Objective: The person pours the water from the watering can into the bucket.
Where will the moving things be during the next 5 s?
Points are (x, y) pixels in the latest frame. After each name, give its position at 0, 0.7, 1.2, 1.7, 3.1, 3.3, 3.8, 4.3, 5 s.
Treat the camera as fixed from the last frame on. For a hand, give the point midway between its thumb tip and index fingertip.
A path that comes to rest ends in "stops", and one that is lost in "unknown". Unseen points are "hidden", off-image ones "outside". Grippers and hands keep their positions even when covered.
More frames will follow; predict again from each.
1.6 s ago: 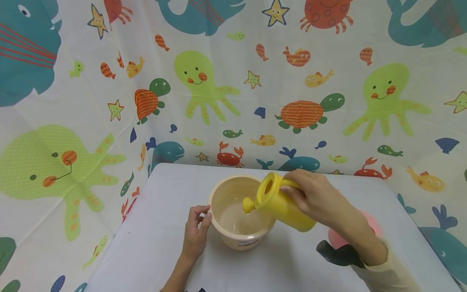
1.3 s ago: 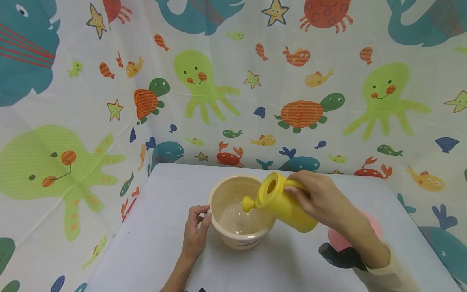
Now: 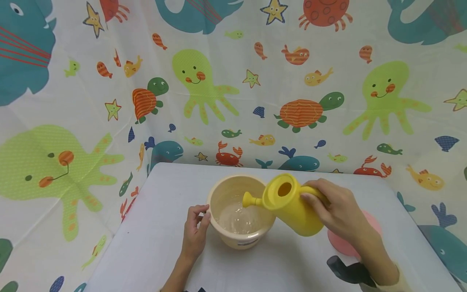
yellow watering can: (295, 206) (297, 207) (299, 208) (301, 209) (312, 213) (314, 211) (310, 212) (299, 213) (298, 216)
right hand: (300, 195) (307, 197) (313, 199) (320, 201) (337, 212) (340, 213) (333, 218) (319, 223) (314, 224)

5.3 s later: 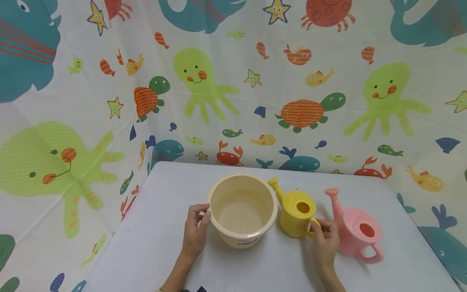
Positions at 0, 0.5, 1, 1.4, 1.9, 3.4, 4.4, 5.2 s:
yellow watering can: (297, 214) (293, 208) (291, 202) stops
right hand: (312, 222) (309, 217) (305, 210) (305, 207) (309, 211) (351, 228) (381, 249) (375, 253)

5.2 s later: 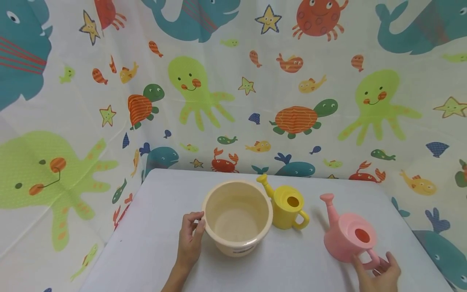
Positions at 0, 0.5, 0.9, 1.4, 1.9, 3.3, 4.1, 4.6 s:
right hand: (370, 257) (368, 257) (366, 257) (373, 259) (372, 261) (373, 268) (381, 265) unknown

